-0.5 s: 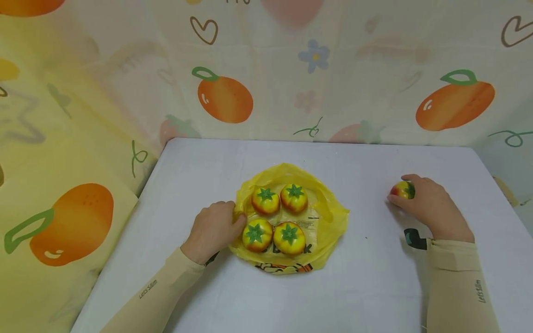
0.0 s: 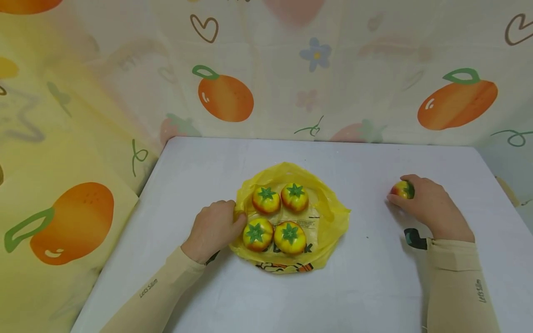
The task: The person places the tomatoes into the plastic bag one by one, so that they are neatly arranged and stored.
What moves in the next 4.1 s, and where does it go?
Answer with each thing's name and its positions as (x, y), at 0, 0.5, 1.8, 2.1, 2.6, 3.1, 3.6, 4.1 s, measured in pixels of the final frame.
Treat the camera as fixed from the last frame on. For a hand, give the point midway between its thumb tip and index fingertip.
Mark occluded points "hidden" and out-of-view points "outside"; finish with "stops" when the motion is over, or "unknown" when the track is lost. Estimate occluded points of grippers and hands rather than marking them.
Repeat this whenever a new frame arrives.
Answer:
yellow-red tomato with green stem: (403, 192) (391, 189) (330, 196) (316, 204) (313, 210) (311, 213) stops
right hand: (390, 189) (377, 186) (315, 194) (300, 203) (299, 210) (297, 217) stops

